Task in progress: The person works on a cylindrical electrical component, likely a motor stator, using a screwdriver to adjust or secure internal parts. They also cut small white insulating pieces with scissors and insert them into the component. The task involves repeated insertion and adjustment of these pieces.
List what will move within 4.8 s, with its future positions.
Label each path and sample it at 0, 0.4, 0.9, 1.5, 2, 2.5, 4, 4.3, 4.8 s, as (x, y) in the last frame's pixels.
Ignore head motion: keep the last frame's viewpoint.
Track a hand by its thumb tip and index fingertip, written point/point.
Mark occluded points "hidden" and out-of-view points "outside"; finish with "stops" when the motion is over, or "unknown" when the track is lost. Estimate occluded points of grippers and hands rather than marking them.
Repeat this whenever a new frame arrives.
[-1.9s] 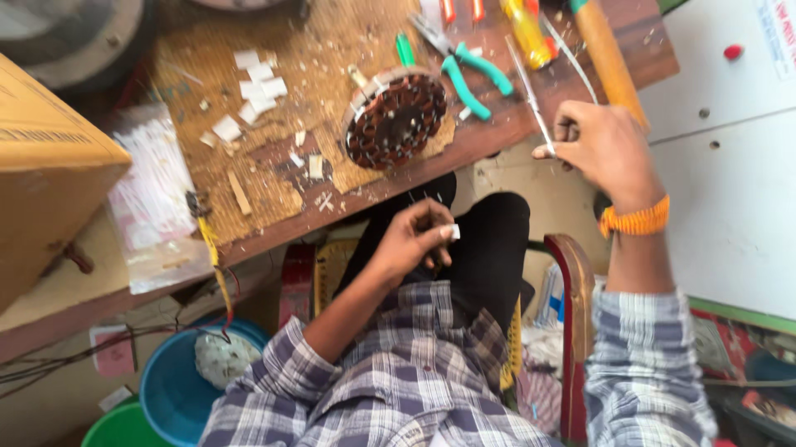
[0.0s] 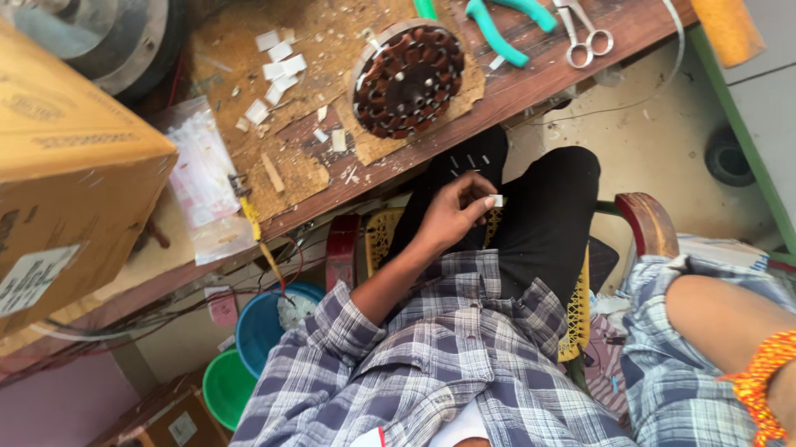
small white insulating piece: (496, 201) (516, 203) (501, 204) hidden hidden (522, 192) hidden (500, 202) (498, 244)
left hand: (498, 197)/(497, 193) (506, 207)/(509, 191) (493, 210)/(491, 204) (501, 194)/(502, 192) (492, 200)/(480, 201) (520, 204)/(512, 189) (486, 206)/(479, 201) (489, 211)/(484, 198) (492, 267)/(487, 247)
right hand: outside (607, 218)/(609, 198) (509, 203)/(514, 192) (510, 197)/(519, 189) (501, 179)/(499, 178) (534, 182)/(545, 164) (497, 187)/(495, 180) (499, 196)/(504, 187) (504, 234)/(507, 237)

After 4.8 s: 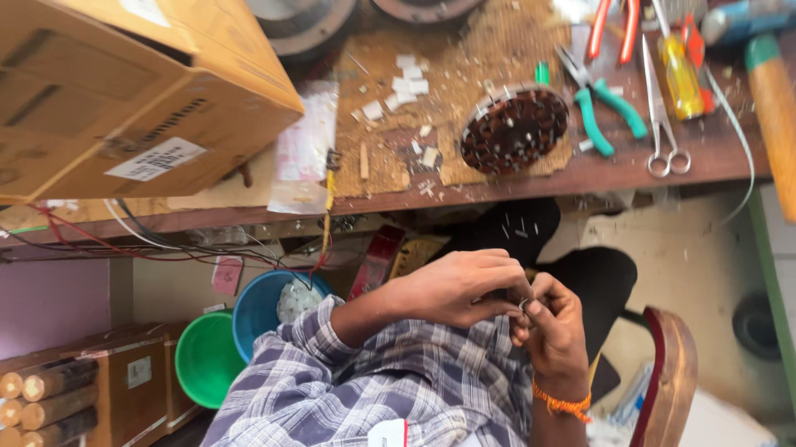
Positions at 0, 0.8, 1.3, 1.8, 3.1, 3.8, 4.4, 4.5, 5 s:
round motor stator with copper windings and shaft: (514, 129) (514, 129) (523, 146) (517, 158) (517, 181) (530, 175) (539, 170) (546, 169) (529, 184)
small white insulating piece: (525, 304) (565, 278) (581, 272) (556, 165) (544, 199) (544, 193) (552, 176) (548, 179) (532, 195)
left hand: (517, 319)/(519, 299) (525, 172)/(517, 146) (516, 158)/(524, 94) (518, 180)/(522, 135) (523, 200)/(540, 155) (531, 200)/(543, 157) (543, 190)/(543, 150) (549, 188)/(549, 150) (535, 216)/(540, 166)
right hand: (532, 300)/(532, 305) (571, 284)/(569, 279) (586, 270)/(596, 268) (563, 161)/(575, 166) (545, 194)/(556, 193) (548, 192)/(561, 190) (563, 185)/(555, 175) (561, 180)/(555, 173) (528, 196)/(556, 162)

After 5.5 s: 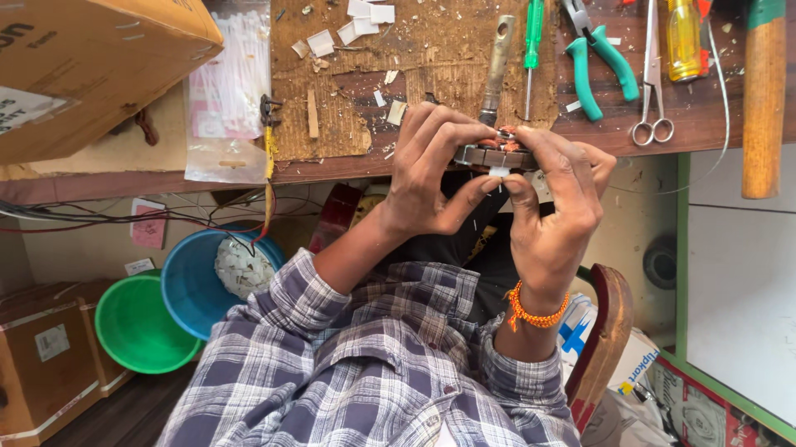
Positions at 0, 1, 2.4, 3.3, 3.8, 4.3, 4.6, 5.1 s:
round motor stator with copper windings and shaft: (493, 155) (493, 125) (469, 129) (472, 113) (479, 123) (474, 118) (467, 120) (446, 94)
small green-handled screwdriver: (532, 52) (532, 52) (532, 52) (532, 52) (532, 52) (532, 52) (532, 52) (536, 36)
left hand: (500, 180)/(484, 130) (484, 152)/(482, 89) (458, 150)/(473, 100) (468, 131)/(477, 84) (469, 143)/(499, 91) (466, 130)/(489, 92) (466, 141)/(487, 96) (455, 117)/(450, 44)
right hand: (496, 172)/(522, 137) (505, 143)/(540, 106) (471, 148)/(496, 104) (491, 133)/(496, 127) (508, 130)/(508, 136) (497, 126)/(500, 136) (563, 82)/(541, 74) (525, 28)/(525, 20)

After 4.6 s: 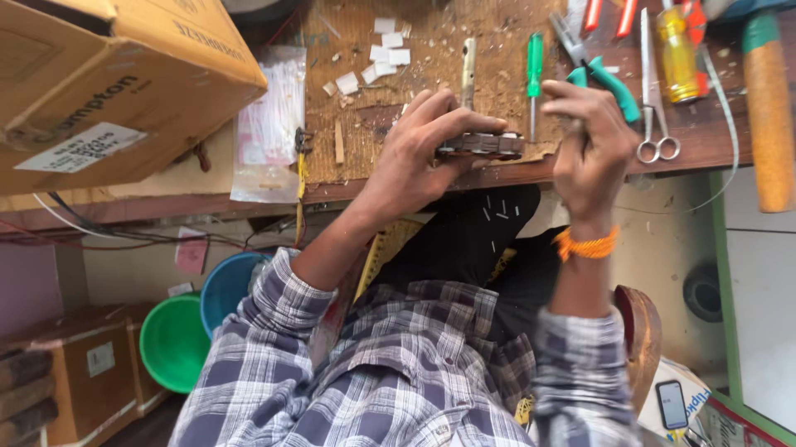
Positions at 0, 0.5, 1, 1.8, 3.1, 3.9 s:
round motor stator with copper windings and shaft: (479, 145) (459, 122) (460, 127) (464, 128) (467, 141) (458, 137)
small green-handled screwdriver: (535, 82) (539, 69) (512, 169) (517, 170) hidden (549, 307)
left hand: (479, 164)/(496, 123) (468, 143)/(461, 80) (467, 148)/(462, 106) (468, 150)/(473, 106) (462, 158)/(475, 123) (436, 143)/(442, 119)
right hand: (569, 109)/(547, 102) (530, 63)/(530, 56) (509, 170)/(513, 149) (497, 177)/(500, 145) (664, 278)/(644, 273) (547, 304)/(542, 303)

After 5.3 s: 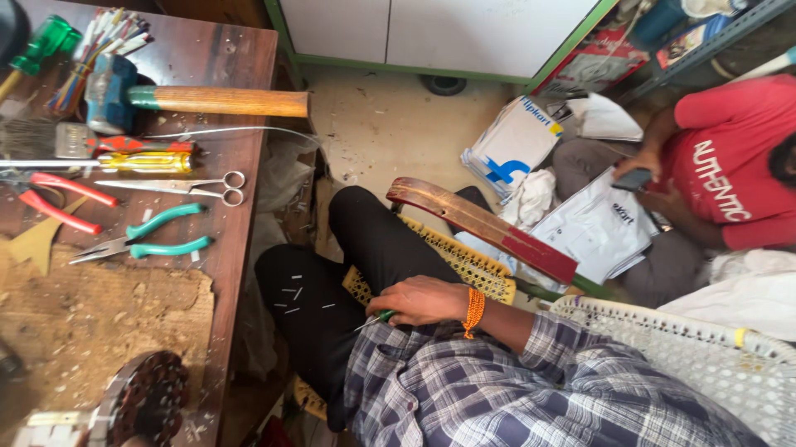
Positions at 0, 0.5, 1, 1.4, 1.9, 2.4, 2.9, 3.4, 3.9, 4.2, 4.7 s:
round motor stator with copper windings and shaft: hidden hidden (137, 422) (174, 366) (175, 364) (173, 368) (173, 353) (181, 355) (184, 355) (184, 355) (196, 348)
small green-handled screwdriver: (383, 317) (370, 303) (413, 265) (368, 229) (230, 286) (186, 295) (198, 296) (215, 266) (217, 285) (223, 274) (231, 305)
right hand: (391, 325)/(370, 311) (384, 315)/(364, 303) (410, 267)/(396, 272) (356, 245)/(343, 204) (225, 313)/(185, 228) (195, 326)/(122, 247) (195, 320)/(159, 269) (214, 291)/(174, 232) (214, 314)/(194, 267) (228, 298)/(176, 283) (215, 332)/(197, 291)

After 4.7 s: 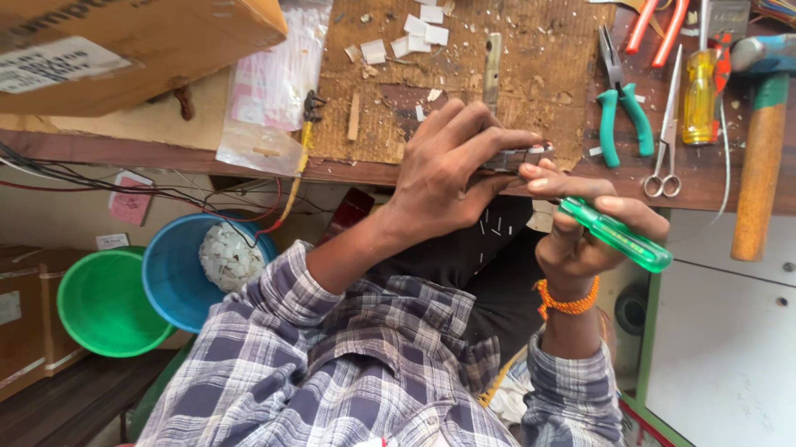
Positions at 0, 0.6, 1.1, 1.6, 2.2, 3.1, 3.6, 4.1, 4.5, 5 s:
round motor stator with copper windings and shaft: (505, 160) (502, 182) (502, 180) (483, 172) (468, 175) (416, 120) (524, 118) (516, 130) (514, 139) (523, 141)
small green-handled screwdriver: (597, 225) (624, 236) (599, 230) (582, 178) (573, 179) (600, 251) (570, 289) (496, 284) (566, 249) (578, 240)
left hand: (514, 179)/(532, 134) (510, 214)/(532, 171) (516, 218)/(532, 177) (495, 213)/(504, 168) (461, 130)/(471, 77) (407, 104)/(366, 9) (516, 124)/(581, 62) (492, 136)/(561, 92) (496, 170)/(549, 109) (518, 172)/(538, 136)
right hand: (567, 208)/(608, 185) (607, 238)/(648, 201) (570, 235)/(598, 199) (553, 189)/(570, 173) (596, 192)/(573, 167) (612, 256)/(597, 235) (593, 338)/(581, 275) (508, 278)/(503, 261) (553, 253)/(565, 234) (565, 235)/(581, 226)

